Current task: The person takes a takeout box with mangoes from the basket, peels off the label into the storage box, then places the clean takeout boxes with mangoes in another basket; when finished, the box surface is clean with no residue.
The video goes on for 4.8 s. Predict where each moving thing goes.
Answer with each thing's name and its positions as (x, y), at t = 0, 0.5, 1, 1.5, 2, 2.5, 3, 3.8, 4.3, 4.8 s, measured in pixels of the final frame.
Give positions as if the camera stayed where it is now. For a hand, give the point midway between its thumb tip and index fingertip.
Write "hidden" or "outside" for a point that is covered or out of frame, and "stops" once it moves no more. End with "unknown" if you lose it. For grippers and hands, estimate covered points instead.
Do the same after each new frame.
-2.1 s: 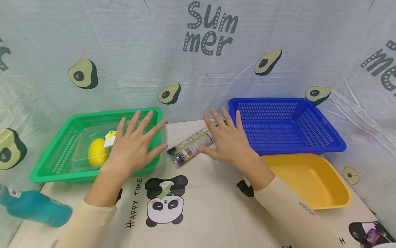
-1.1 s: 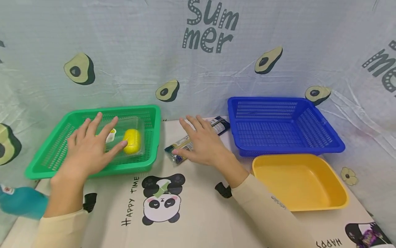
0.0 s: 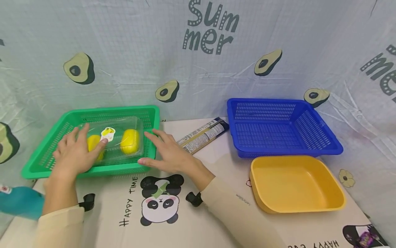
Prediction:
clear plastic takeout box with two mangoes: (110, 141) (111, 140) (111, 140) (113, 137) (108, 133) (101, 123) (105, 125) (150, 142) (180, 159) (203, 178)
small white and yellow label sticker: (108, 135) (108, 135) (109, 135) (114, 131) (113, 129) (106, 120) (112, 121) (150, 136) (184, 152) (200, 170)
left hand: (93, 130) (84, 132) (84, 135) (78, 126) (71, 117) (55, 107) (55, 106) (105, 127) (138, 151) (160, 179)
right hand: (140, 146) (142, 147) (142, 148) (144, 148) (144, 146) (145, 147) (152, 145) (189, 147) (220, 160) (235, 174)

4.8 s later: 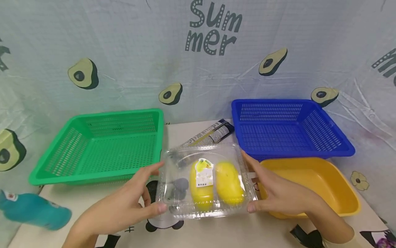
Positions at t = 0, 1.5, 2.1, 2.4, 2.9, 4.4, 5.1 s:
clear plastic takeout box with two mangoes: (206, 181) (207, 196) stops
small white and yellow label sticker: (204, 173) (208, 187) (207, 188) (207, 188) (207, 189) (206, 178) (239, 167)
left hand: (163, 182) (182, 200) stops
right hand: (241, 177) (234, 180) (214, 187) (208, 194) (205, 195) (214, 180) (249, 172)

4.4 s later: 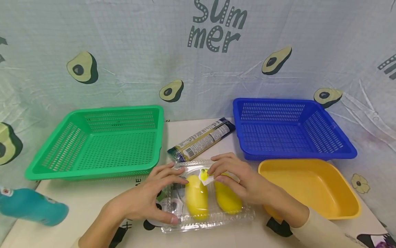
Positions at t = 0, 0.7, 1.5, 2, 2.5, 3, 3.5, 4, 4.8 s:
small white and yellow label sticker: (206, 177) (240, 167) (278, 174) (279, 184) (278, 191) stops
right hand: (214, 179) (250, 172) (286, 176) (283, 182) (283, 180) (277, 179) (258, 178) (249, 180) (237, 191)

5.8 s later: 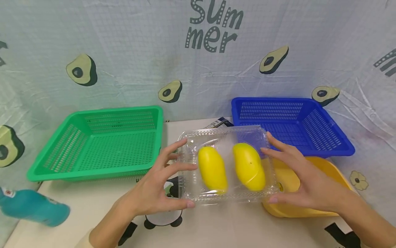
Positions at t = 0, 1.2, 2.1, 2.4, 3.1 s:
clear plastic takeout box with two mangoes: (226, 165) (278, 121) (279, 127) (279, 129) (277, 131)
left hand: (193, 187) (250, 132) (259, 131) stops
right hand: (264, 176) (313, 130) (307, 132) (306, 133) (301, 137)

